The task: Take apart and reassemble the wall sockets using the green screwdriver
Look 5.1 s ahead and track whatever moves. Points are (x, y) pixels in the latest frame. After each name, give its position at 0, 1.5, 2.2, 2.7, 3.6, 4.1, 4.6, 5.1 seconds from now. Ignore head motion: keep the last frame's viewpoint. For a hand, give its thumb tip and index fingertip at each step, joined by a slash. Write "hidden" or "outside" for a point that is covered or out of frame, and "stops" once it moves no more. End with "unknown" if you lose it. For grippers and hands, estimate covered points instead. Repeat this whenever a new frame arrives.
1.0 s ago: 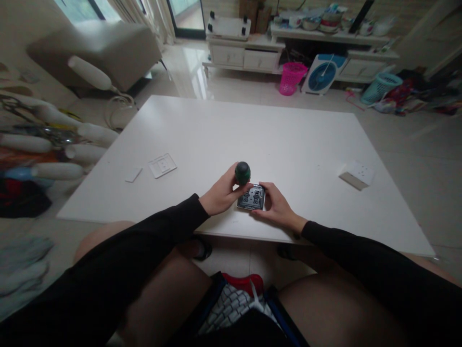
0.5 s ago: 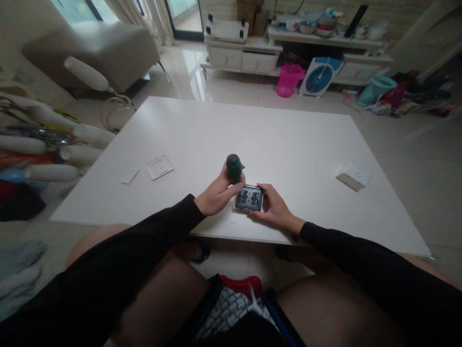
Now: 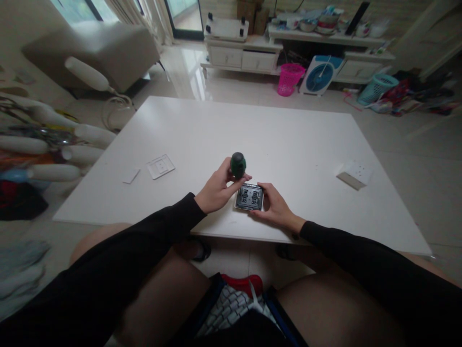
left hand: (246, 182)/(243, 170) (245, 182)/(249, 173) (247, 183)/(248, 171) (251, 183)/(245, 175) (249, 184)/(246, 173) (243, 181)/(250, 166) (250, 186)/(247, 181) (241, 182)/(251, 164)

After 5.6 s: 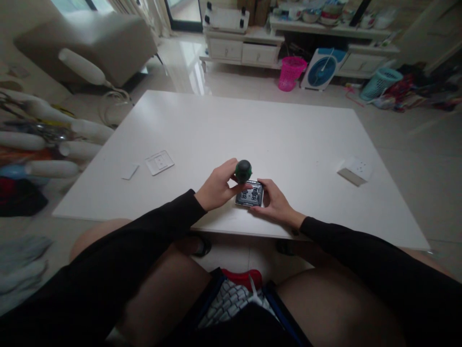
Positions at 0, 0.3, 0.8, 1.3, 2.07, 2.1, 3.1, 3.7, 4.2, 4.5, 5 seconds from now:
green screwdriver: (243, 174) (247, 179) (246, 175) (215, 141) (204, 157) (204, 157) (199, 164) stops
white switch rocker: (161, 161) (161, 161) (161, 161) (161, 161) (161, 161) (161, 161) (158, 157) (189, 136) (243, 182) (250, 189) (280, 167)
left hand: (253, 185)/(247, 179) (254, 190)/(252, 174) (244, 183)/(250, 177) (223, 152)/(219, 139) (205, 164)/(199, 158) (205, 164)/(199, 158) (164, 172)/(161, 156) (191, 139)/(205, 146) (251, 197)/(245, 198) (255, 199)/(251, 195) (240, 209)/(243, 186)
right hand: (251, 208)/(255, 182) (252, 208)/(255, 181) (251, 207)/(256, 181) (252, 208)/(255, 184) (251, 207)/(254, 183) (251, 207)/(254, 183) (252, 207)/(254, 182) (252, 207)/(254, 183) (252, 202)/(253, 175) (256, 199)/(256, 181) (272, 172)/(280, 163)

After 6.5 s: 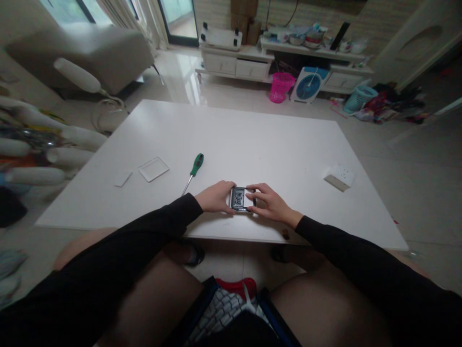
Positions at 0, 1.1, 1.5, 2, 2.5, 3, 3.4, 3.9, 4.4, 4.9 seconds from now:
white switch rocker: (123, 178) (123, 178) (123, 178) (123, 178) (134, 175) (146, 171) (236, 188) (240, 198) stops
left hand: (235, 215)/(236, 192) (235, 214)/(236, 193) (235, 215)/(237, 193) (234, 215)/(239, 185) (156, 167)/(151, 163) (163, 155)/(159, 153) (236, 189)/(235, 181) (239, 196)/(240, 189) (241, 208)/(242, 194) (239, 209)/(242, 200)

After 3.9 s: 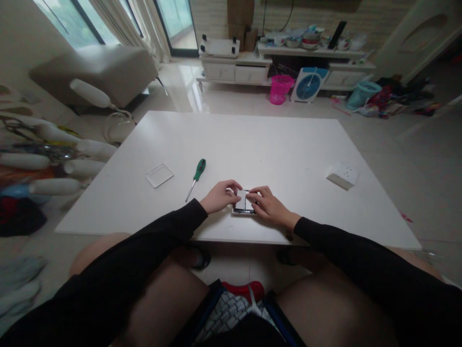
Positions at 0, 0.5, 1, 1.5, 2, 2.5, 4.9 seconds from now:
white square switch frame: (160, 174) (160, 174) (160, 174) (160, 174) (160, 174) (160, 174) (170, 170)
left hand: (241, 199)/(241, 191) (244, 210)/(244, 196) (241, 211)/(244, 202) (242, 211)/(245, 197) (242, 211)/(244, 196) (242, 211)/(243, 192) (181, 169)/(175, 157)

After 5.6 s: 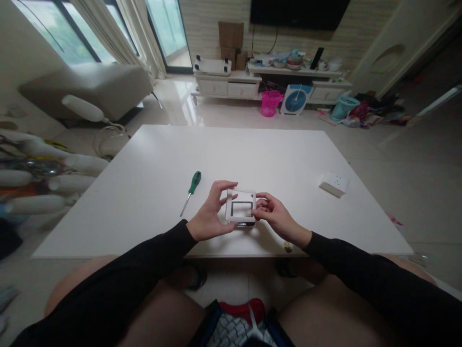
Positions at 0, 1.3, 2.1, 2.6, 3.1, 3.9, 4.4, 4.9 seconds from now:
wall switch box with dark inner plate: (242, 213) (242, 213) (242, 215) (242, 214) (243, 214) (244, 214) (249, 217) (311, 218)
white square switch frame: (240, 206) (251, 208) (242, 214) (242, 214) (243, 213) (244, 213) (249, 217) (315, 219)
left hand: (238, 223)/(238, 187) (245, 211)/(242, 204) (231, 231)/(233, 201) (234, 228)/(238, 204) (234, 226)/(237, 202) (238, 229)/(239, 203) (229, 223)/(232, 192) (229, 217)/(234, 197)
right hand: (251, 212)/(253, 200) (258, 202)/(256, 196) (246, 227)/(239, 205) (250, 227)/(244, 206) (249, 227)/(243, 204) (249, 228)/(242, 203) (256, 229)/(249, 204) (314, 230)/(313, 204)

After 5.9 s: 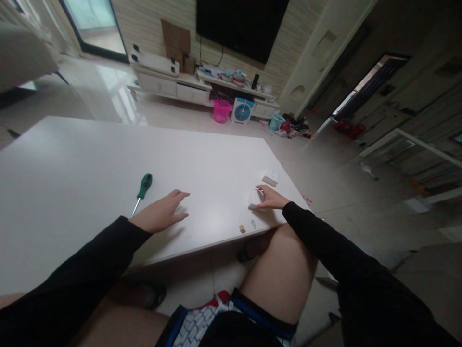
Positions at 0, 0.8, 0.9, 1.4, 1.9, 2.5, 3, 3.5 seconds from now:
wall switch box with dark inner plate: (256, 199) (283, 196) stops
white square switch frame: (257, 197) (284, 193) stops
white wall socket box: (271, 177) (271, 177) (271, 177) (267, 177) (199, 202) (209, 207) (208, 215) (206, 213)
left hand: (187, 213)/(190, 196) (187, 213)/(189, 197) (186, 213)/(189, 198) (185, 213)/(190, 202) (203, 219)/(201, 180) (212, 239)/(210, 192) (212, 245)/(210, 196) (211, 245)/(209, 197)
right hand: (255, 208)/(254, 188) (280, 198)/(284, 183) (277, 193)/(281, 178) (264, 182)/(266, 171) (208, 224)/(204, 184) (215, 238)/(217, 207) (213, 242)/(220, 238) (214, 238)/(220, 233)

